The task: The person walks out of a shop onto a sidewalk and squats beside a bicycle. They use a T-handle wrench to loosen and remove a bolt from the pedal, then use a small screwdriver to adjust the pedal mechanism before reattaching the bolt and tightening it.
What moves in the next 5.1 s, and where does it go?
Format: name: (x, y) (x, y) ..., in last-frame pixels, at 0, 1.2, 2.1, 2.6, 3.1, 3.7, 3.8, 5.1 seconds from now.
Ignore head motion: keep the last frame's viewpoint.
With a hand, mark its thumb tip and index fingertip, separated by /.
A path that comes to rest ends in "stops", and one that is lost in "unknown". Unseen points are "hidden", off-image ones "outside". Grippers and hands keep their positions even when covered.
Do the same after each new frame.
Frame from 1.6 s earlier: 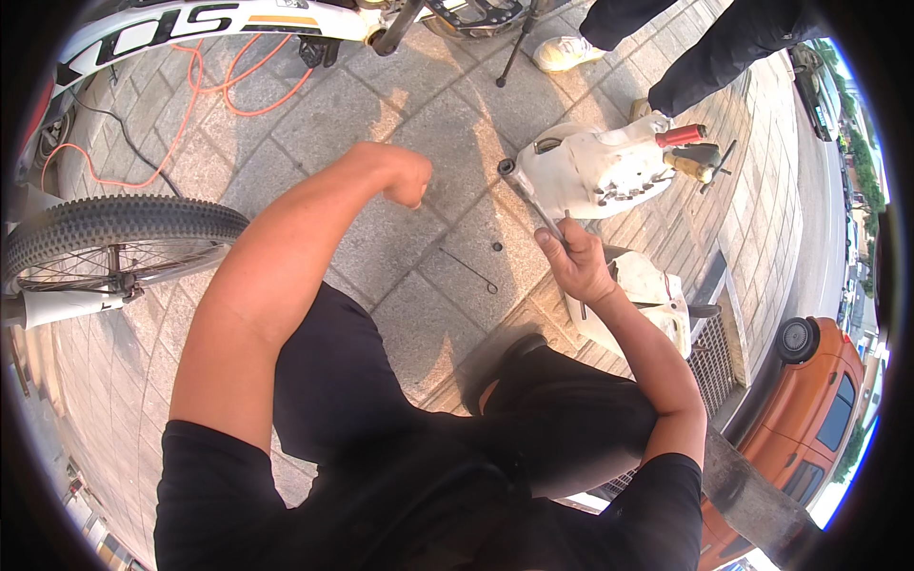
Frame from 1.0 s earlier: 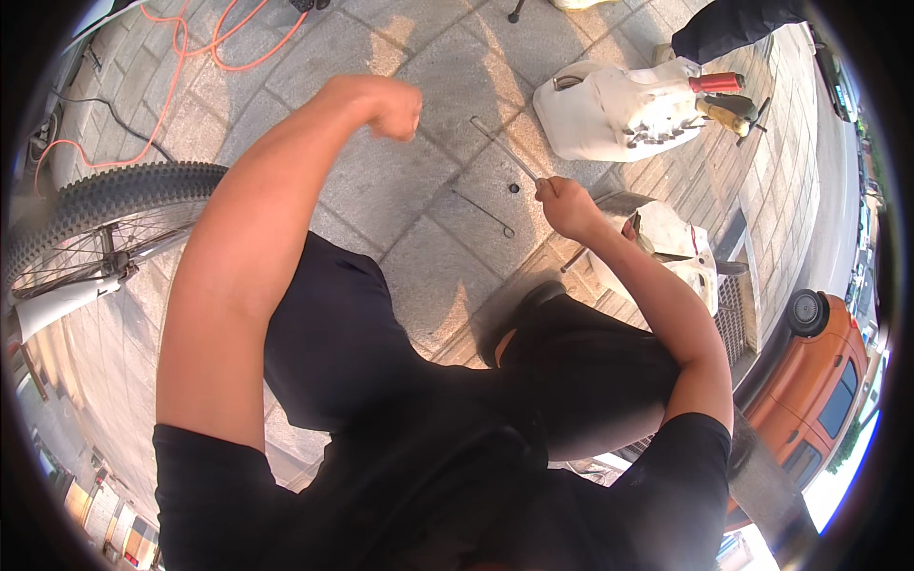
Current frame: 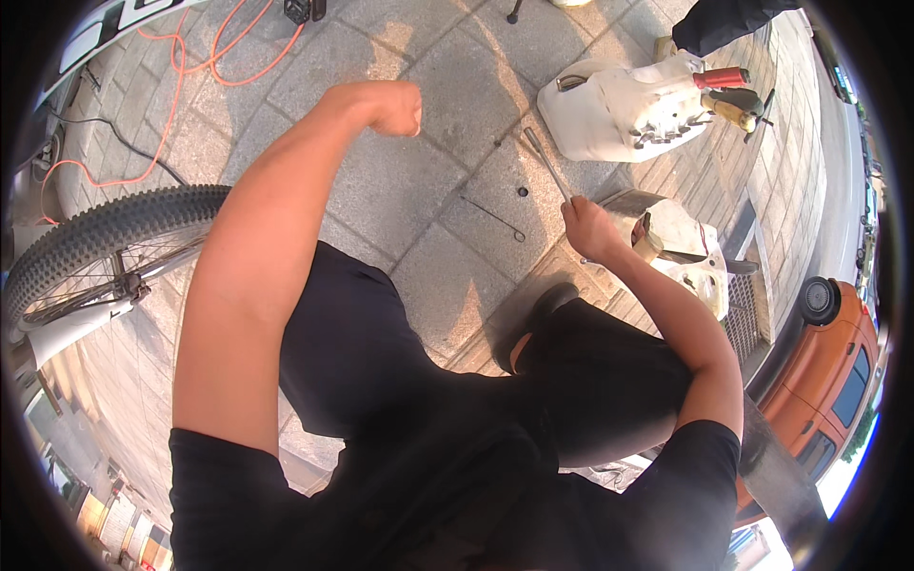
thin loop-handled screwdriver: (494, 217) (494, 217) (494, 217) (494, 217) (494, 217) (494, 217) (494, 217) (485, 162)
black bicycle pedal: (303, 10) outside outside outside outside hidden hidden outside
left hand: (407, 133)/(410, 134) outside outside outside outside outside outside outside
right hand: (568, 211)/(573, 219) (554, 228)/(554, 228) (552, 223)/(545, 216) (534, 215)/(533, 213) (780, 261)/(767, 272) (575, 229)/(577, 226) (549, 222)/(549, 219) (492, 179)/(493, 173)

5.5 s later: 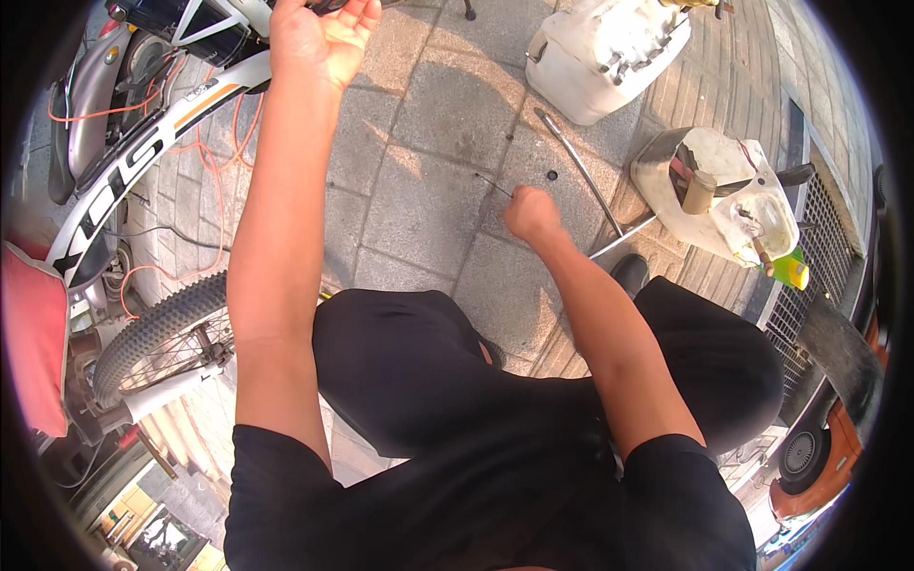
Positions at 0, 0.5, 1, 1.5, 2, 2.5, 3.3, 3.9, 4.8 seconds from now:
thin loop-handled screwdriver: (503, 191) (505, 191) (462, 99) (424, 1) outside outside outside (406, 4) outside
black bicycle pedal: (327, 4) (320, 11) outside outside outside outside stops
right hand: (511, 193)/(515, 192) (510, 191)/(510, 190) (478, 113)/(472, 114) (448, 14)/(444, 26) outside/(447, 15) (451, 0)/(454, 21) (443, 6)/(451, 17) (432, 15)/(420, 32) (434, 6)/(422, 29)

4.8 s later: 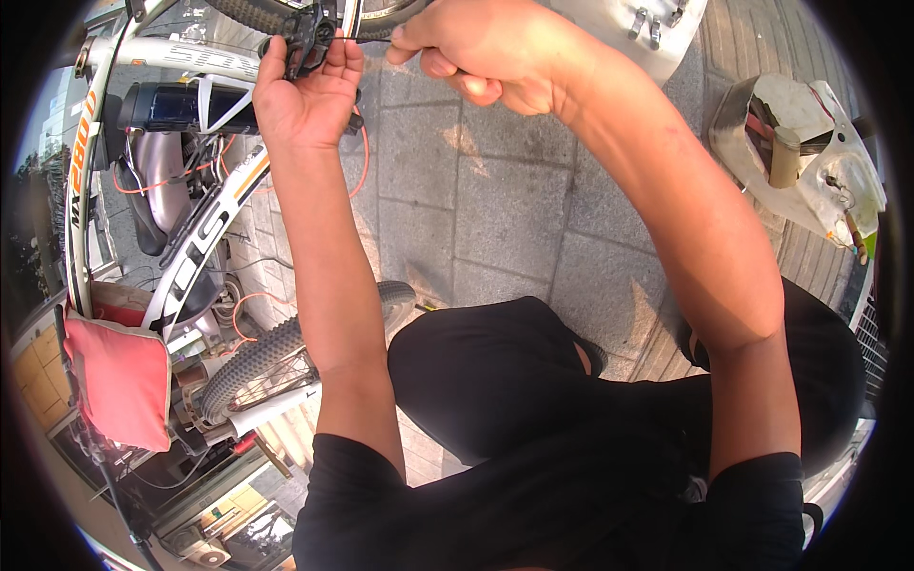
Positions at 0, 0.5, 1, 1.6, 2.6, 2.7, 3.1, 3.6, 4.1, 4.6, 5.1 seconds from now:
right hand: (410, 34)/(409, 62) (396, 31)/(397, 52) (404, 33)/(404, 59) (403, 36)/(399, 50) (400, 37)/(415, 57) (398, 37)/(410, 56) (419, 53)/(417, 69) (421, 40)/(416, 61) (411, 35)/(413, 59) (421, 49)/(421, 73) (421, 52)/(409, 66)

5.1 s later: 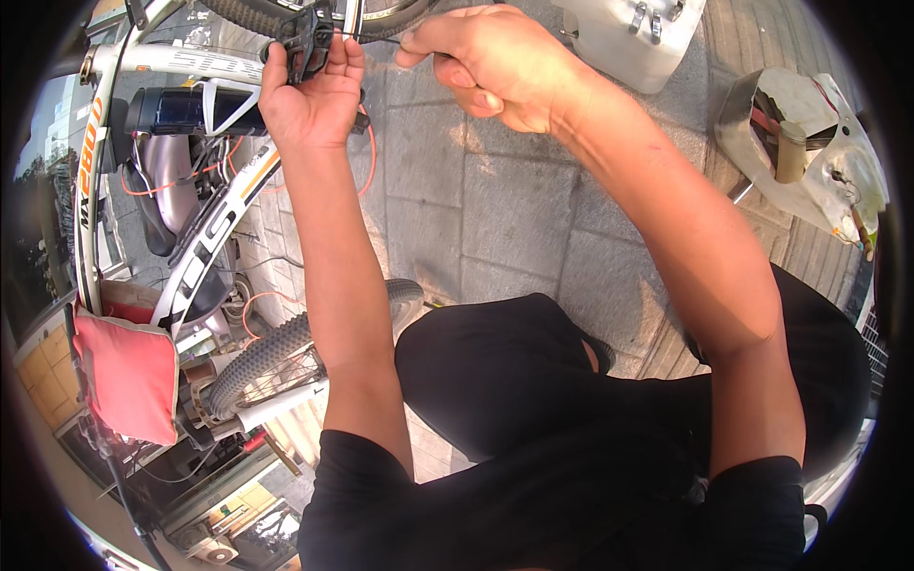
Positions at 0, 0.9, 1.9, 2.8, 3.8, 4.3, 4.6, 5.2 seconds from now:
thin loop-handled screwdriver: (390, 40) (373, 10) hidden outside hidden hidden (415, 35) (382, 61)
right hand: (420, 53)/(409, 67) (416, 3)/(444, 15) outside outside outside outside (442, 39)/(431, 51) (408, 62)/(403, 68)

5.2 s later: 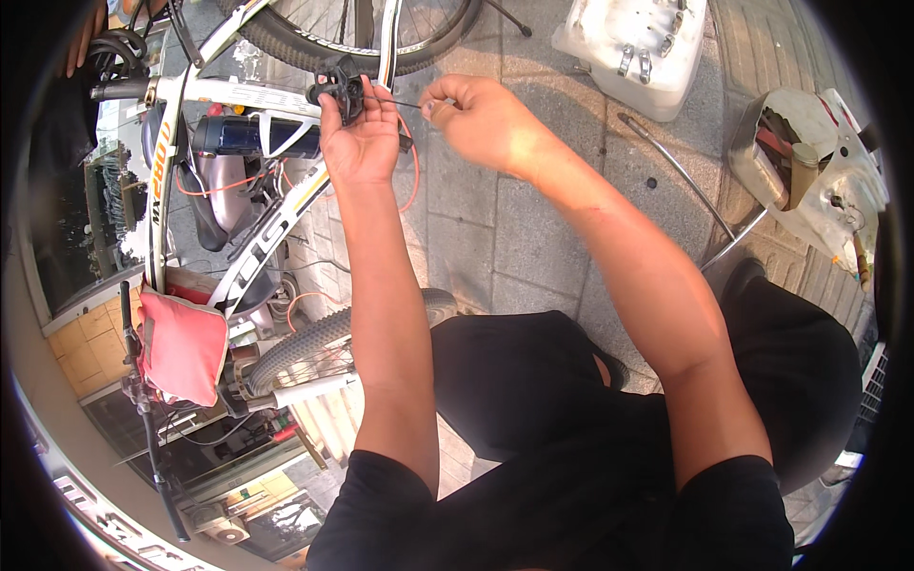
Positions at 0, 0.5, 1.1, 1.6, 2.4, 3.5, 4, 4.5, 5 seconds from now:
thin loop-handled screwdriver: (410, 104) (410, 104) (398, 96) (389, 94) (385, 93) (390, 85) (397, 94) (389, 92) (389, 92)
right hand: (430, 106)/(428, 109) (424, 106)/(421, 113) (430, 97)/(423, 100) (422, 93)/(419, 98) (420, 98)/(414, 103) (417, 94)/(412, 97) (425, 93)/(426, 96) (418, 98)/(416, 98) (418, 91)/(417, 96)

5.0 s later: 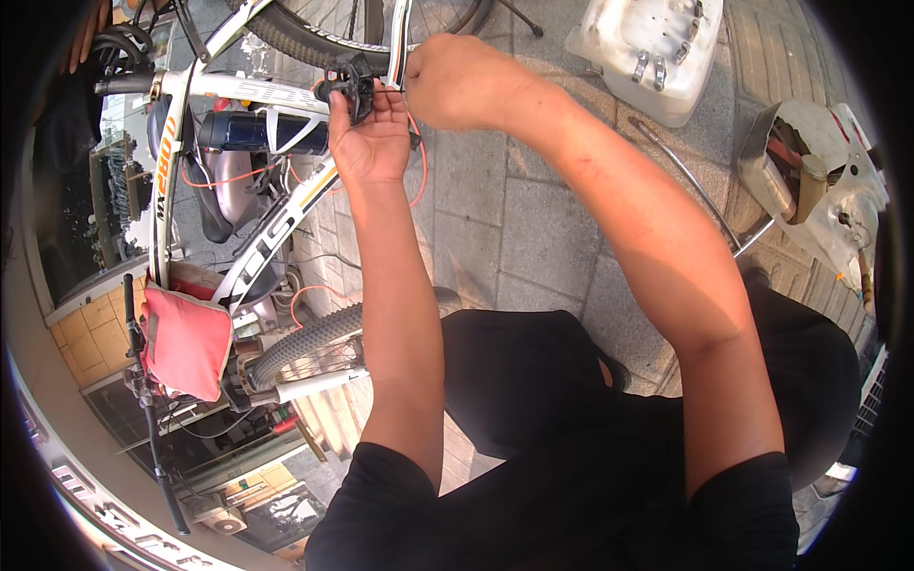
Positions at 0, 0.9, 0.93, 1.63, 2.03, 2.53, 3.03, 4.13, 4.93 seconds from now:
thin loop-handled screwdriver: (398, 91) (393, 89) (393, 90) (403, 95) (407, 82) (392, 80) (397, 82) (395, 76) (380, 75)
right hand: (428, 91)/(426, 96) (423, 110)/(428, 100) (423, 112)/(428, 101) (428, 92)/(427, 96) (438, 83)/(442, 86) (429, 105)/(425, 87) (430, 90)/(431, 87) (428, 87)/(429, 83) (424, 85)/(430, 85)

